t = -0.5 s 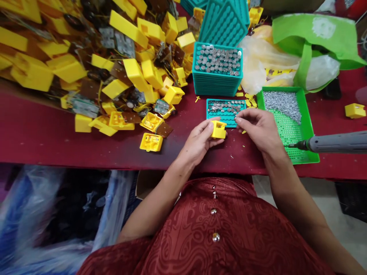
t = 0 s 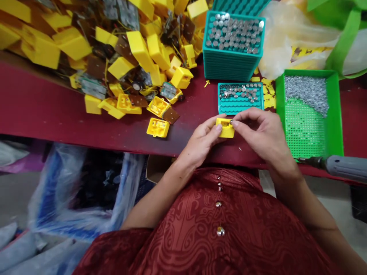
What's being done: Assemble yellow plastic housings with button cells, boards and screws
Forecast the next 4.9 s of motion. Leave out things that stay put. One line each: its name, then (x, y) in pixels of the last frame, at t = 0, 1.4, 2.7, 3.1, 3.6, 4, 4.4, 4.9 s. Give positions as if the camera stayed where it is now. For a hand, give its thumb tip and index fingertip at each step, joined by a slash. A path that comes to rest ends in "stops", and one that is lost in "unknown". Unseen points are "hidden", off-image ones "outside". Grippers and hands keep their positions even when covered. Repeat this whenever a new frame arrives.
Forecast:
yellow plastic housing: (225, 128) (225, 123) (217, 124) (225, 124) (225, 125) (225, 124) (231, 129) (228, 120)
silver button cell: hidden hidden (251, 104) (247, 112) (227, 123) (227, 122) (227, 120) (227, 117)
left hand: (228, 124)/(229, 118) (227, 126)/(227, 114) (219, 119)/(218, 115) (225, 121)/(224, 113) (229, 130)/(225, 116) (225, 132)/(225, 115) (233, 136)/(233, 120) (235, 124)/(227, 110)
right hand: (231, 123)/(231, 124) (226, 123)/(230, 125) (252, 106)/(249, 106) (246, 111)/(242, 109) (227, 124)/(231, 120) (228, 125)/(234, 123) (232, 131)/(240, 123) (229, 129)/(234, 126)

